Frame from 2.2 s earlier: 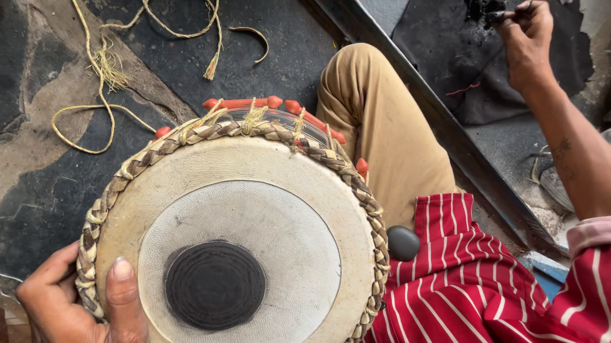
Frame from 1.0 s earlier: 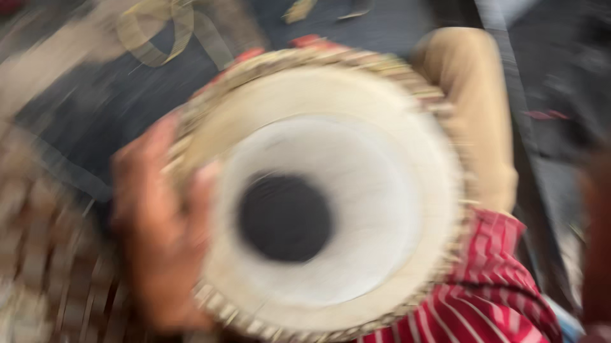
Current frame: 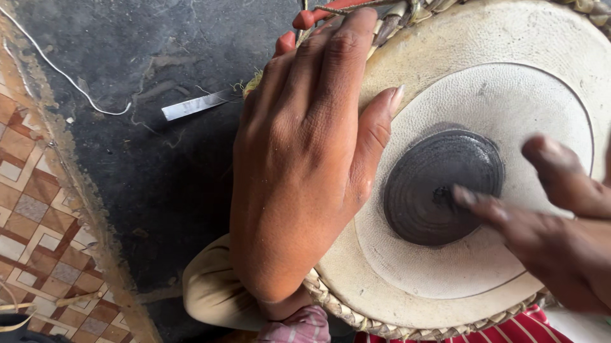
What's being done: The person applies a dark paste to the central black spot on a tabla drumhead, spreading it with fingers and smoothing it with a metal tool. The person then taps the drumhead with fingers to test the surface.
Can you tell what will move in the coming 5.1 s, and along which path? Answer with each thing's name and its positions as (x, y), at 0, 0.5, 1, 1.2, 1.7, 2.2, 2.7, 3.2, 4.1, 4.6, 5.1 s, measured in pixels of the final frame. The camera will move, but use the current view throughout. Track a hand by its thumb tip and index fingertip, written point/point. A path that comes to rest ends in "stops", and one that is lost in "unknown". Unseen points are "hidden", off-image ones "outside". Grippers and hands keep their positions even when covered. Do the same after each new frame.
tabla drum: (473, 162) (464, 157) (453, 152) (451, 153) (456, 152) (450, 156) (448, 158) (453, 163) (468, 176) (471, 171) (512, 207)
left hand: (387, 96)/(361, 24) (392, 90)/(356, 15) (387, 87)/(353, 4) (387, 84)/(348, 6) (386, 83)/outside (383, 85)/outside (383, 87)/outside (382, 91)/(346, 5) (381, 95)/(352, 14) (381, 97)/(350, 23) (411, 108)/(297, 3)
right hand: (531, 241)/(513, 219) (545, 231)/(489, 226) (517, 224)/(497, 196) (506, 217)/(484, 191) (492, 234)/(480, 198) (510, 219)/(481, 191) (500, 225)/(479, 194) (502, 224)/(468, 194) (474, 228)/(450, 201) (522, 255)/(534, 224) (552, 185)/(553, 149)

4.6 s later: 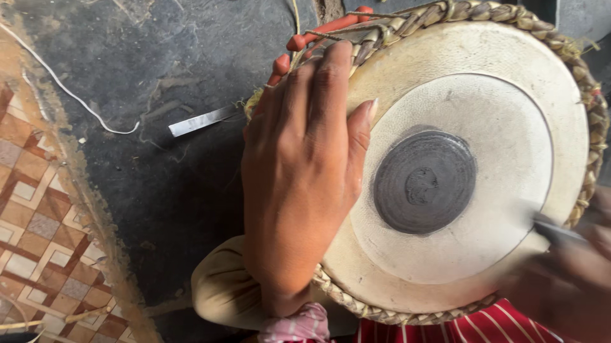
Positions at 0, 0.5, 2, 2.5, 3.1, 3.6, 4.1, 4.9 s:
tabla drum: (445, 165) (478, 190) (474, 188) (475, 191) (479, 189) (479, 185) (479, 185) (484, 194)
left hand: (368, 108)/(338, 51) (390, 116)/(296, 41) (389, 133)/(350, 73) (389, 134)/(345, 80) (392, 133)/(352, 72) (392, 130)/(351, 68) (394, 131)/(350, 69) (396, 140)/(348, 79)
right hand: (507, 242)/(513, 213) (526, 177)/(521, 145) (461, 228)/(448, 204) (466, 235)/(443, 215) (459, 232)/(438, 216) (468, 235)/(446, 219) (468, 234)/(448, 214) (534, 237)/(550, 201)

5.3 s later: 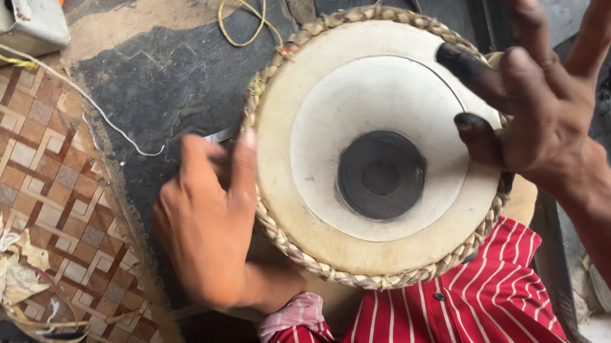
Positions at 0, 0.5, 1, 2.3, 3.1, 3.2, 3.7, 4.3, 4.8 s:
tabla drum: (380, 148) (385, 150) (378, 145) (265, 146) (403, 97) (425, 105) (429, 86) (422, 79) (421, 101)
left hand: (251, 143)/(216, 153) (301, 126)/(252, 81) (280, 133)/(237, 93) (142, 132)/(139, 102) (310, 111)/(280, 104) (341, 103)/(302, 99) (347, 65)/(296, 2) (346, 61)/(293, 3) (342, 70)/(290, 14)
right hand: (452, 125)/(490, 55) (428, 266)/(380, 229) (511, 217)/(568, 136) (344, 63)/outside outside outside (516, 138)/(514, 89) (485, 165)/(458, 145) (471, 166)/(446, 143)

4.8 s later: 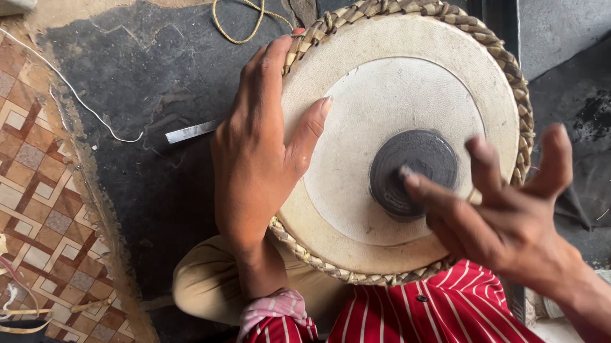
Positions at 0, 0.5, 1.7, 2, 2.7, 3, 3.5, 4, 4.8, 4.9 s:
tabla drum: (397, 143) (396, 151) (391, 150) (392, 150) (391, 149) (391, 149) (390, 146) (391, 147) (366, 151) (358, 155)
left hand: (327, 102)/(280, 45) (322, 103)/(278, 43) (317, 105)/(271, 51) (317, 105)/(273, 46) (312, 104)/(272, 43) (314, 104)/(271, 43) (314, 104)/(271, 43) (313, 103)/(268, 46) (244, 141)/(215, 142) (217, 133)/(199, 136)
right hand: (438, 196)/(418, 175) (432, 202)/(413, 182) (444, 201)/(429, 178) (429, 208)/(408, 192) (429, 202)/(418, 173) (421, 207)/(407, 189) (418, 213)/(405, 192) (425, 207)/(406, 196) (502, 154)/(538, 104) (508, 134)/(563, 78)

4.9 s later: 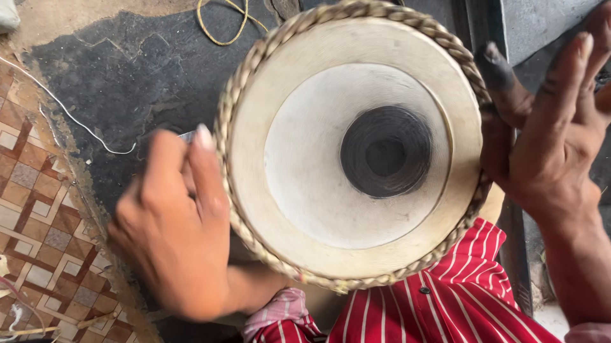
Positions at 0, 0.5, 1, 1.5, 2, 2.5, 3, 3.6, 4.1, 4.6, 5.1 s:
tabla drum: (355, 147) (359, 141) (366, 152) (363, 150) (359, 155) stops
left hand: (210, 134)/(191, 139) (282, 111)/(237, 47) (226, 126)/(202, 122) (262, 103)/(249, 58) (266, 104)/(247, 51) (265, 102)/(247, 53) (266, 103)/(247, 52) (266, 103)/(246, 55) stops
right hand: (505, 116)/(556, 53) (499, 183)/(608, 165) (503, 96)/(503, 59) (430, 183)/(405, 151) (427, 167)/(403, 137) (414, 162)/(389, 136) (411, 165)/(384, 143) (415, 168)/(383, 148) (420, 174)/(392, 157) (424, 168)/(400, 146) (415, 166)/(391, 138)

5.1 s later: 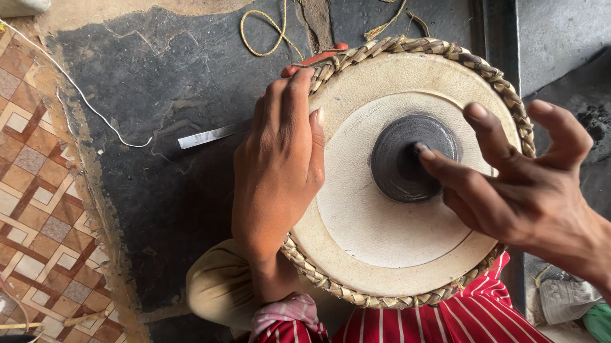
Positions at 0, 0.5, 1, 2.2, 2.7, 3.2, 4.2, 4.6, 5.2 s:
tabla drum: (403, 173) (403, 173) (402, 175) (407, 176) (405, 174) (410, 167) hidden hidden (438, 199)
flat metal scraper strip: (213, 135) (213, 135) (213, 135) (213, 135) (213, 135) (213, 135) (213, 135) (178, 158) (95, 213)
left hand: (318, 113)/(305, 68) (318, 116)/(304, 70) (318, 115)/(303, 70) (311, 117)/(305, 67) (310, 115)/(304, 67) (312, 114)/(307, 66) (180, 91)/(175, 71) (248, 131)/(216, 115) (170, 228)/(173, 220)
right hand: (447, 184)/(429, 156) (438, 181)/(420, 154) (438, 189)/(420, 167) (506, 212)/outside (500, 202)/(594, 175) (508, 203)/(610, 169) unknown

